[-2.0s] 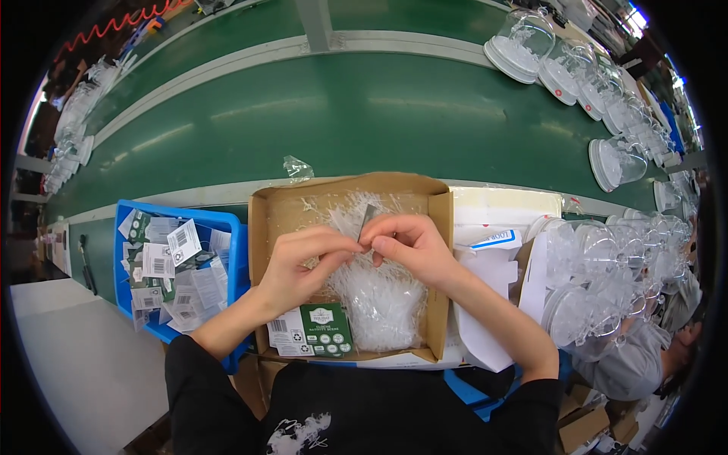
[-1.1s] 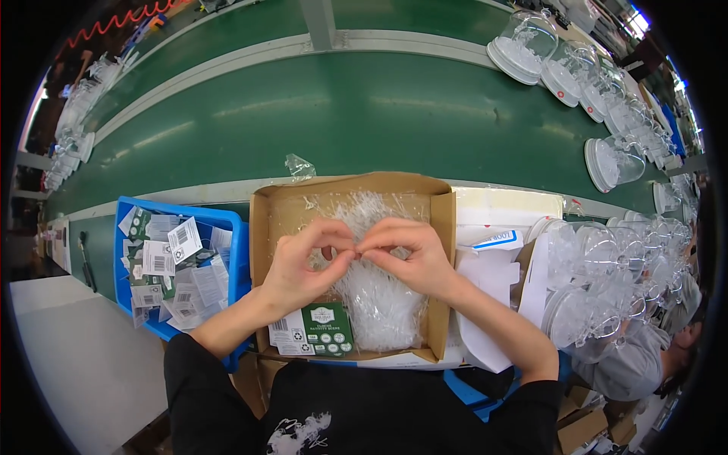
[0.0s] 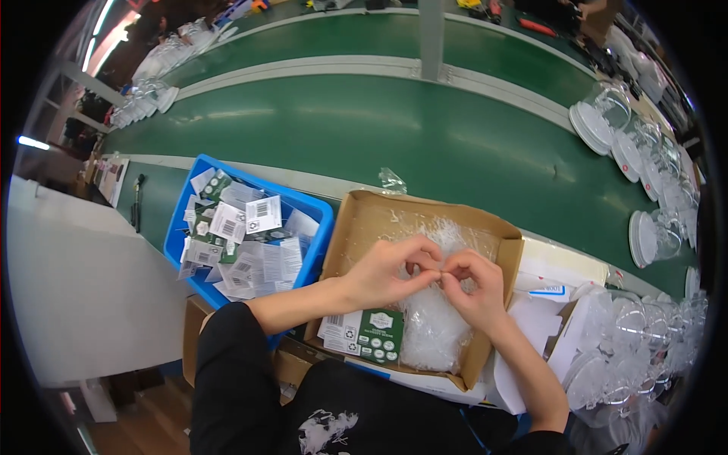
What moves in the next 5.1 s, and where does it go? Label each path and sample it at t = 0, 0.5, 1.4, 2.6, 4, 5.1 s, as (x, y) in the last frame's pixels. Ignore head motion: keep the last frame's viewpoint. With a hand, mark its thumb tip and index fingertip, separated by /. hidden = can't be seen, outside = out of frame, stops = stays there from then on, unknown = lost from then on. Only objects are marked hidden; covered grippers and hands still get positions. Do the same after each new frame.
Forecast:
green and white folded hang tag: (412, 267) (418, 236) (235, 196) (247, 194) stops
green and white folded hang tag: (364, 332) (364, 332) (364, 332) (367, 337) (446, 255) (424, 264)
left hand: (433, 277)/(436, 260) (408, 218)/(414, 207) (220, 200)/(222, 189) (366, 328)/(369, 316) (452, 251)/(454, 238) (443, 238)/(453, 225)
right hand: (443, 277)/(448, 270) (454, 262)/(454, 257) (440, 277)/(441, 260) (450, 259)/(453, 263) (462, 259)/(460, 255) (452, 260)/(446, 255)

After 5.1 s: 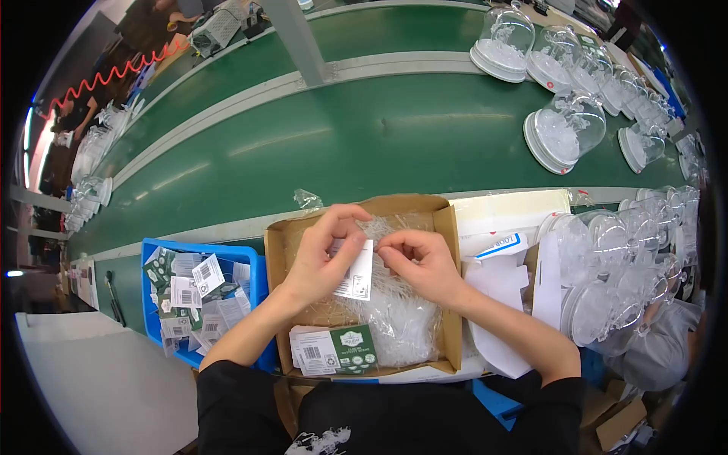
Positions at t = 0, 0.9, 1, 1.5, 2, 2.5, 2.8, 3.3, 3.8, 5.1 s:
green and white folded hang tag: (354, 270) (356, 275) (358, 276) (367, 269) (365, 263) (381, 223) (390, 224) (375, 252) (379, 263) (380, 265)
left hand: (362, 238)/(367, 221) (367, 245)/(375, 225) (370, 247)/(376, 230) (363, 251)/(367, 247) (367, 246)/(363, 244) (362, 233)/(363, 228) (363, 235)/(366, 232) (367, 242)/(371, 238) (368, 244)/(377, 239) (372, 249)/(363, 218)
right hand: (382, 254)/(376, 252) (384, 256)/(379, 254) (384, 256)/(380, 254) (386, 249)/(380, 234) (387, 254)/(380, 233) (389, 265)/(368, 258) (380, 266)/(369, 256) (390, 252)/(384, 244) stops

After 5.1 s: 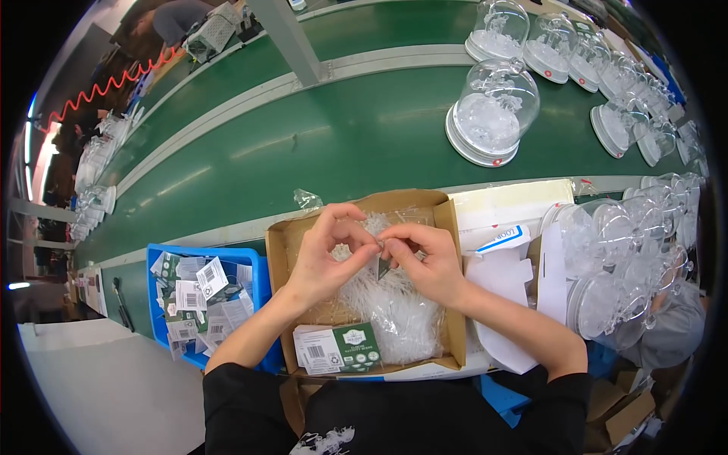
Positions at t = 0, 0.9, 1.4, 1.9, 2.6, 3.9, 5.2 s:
green and white folded hang tag: (381, 263) (380, 264) (377, 265) (389, 244) (395, 249) (427, 88) (377, 103)
left hand: (373, 247)/(361, 216) (372, 249)/(363, 218) (371, 249)/(364, 226) (383, 249)/(377, 211) (379, 251)/(399, 219) (410, 78)/(411, 66) (368, 100)/(371, 74)
right hand: (391, 243)/(381, 238) (387, 251)/(385, 244) (383, 254)/(383, 246) (403, 227)/(402, 222) (401, 226)/(396, 220) (444, 68)/(446, 68) (408, 74)/(408, 74)

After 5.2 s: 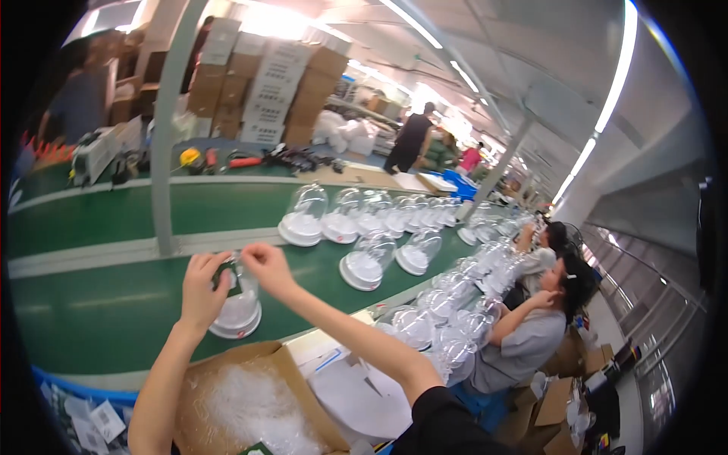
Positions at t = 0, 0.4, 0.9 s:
right hand: (247, 254)/(246, 254) (242, 257)/(241, 256) (234, 261)/(235, 259)

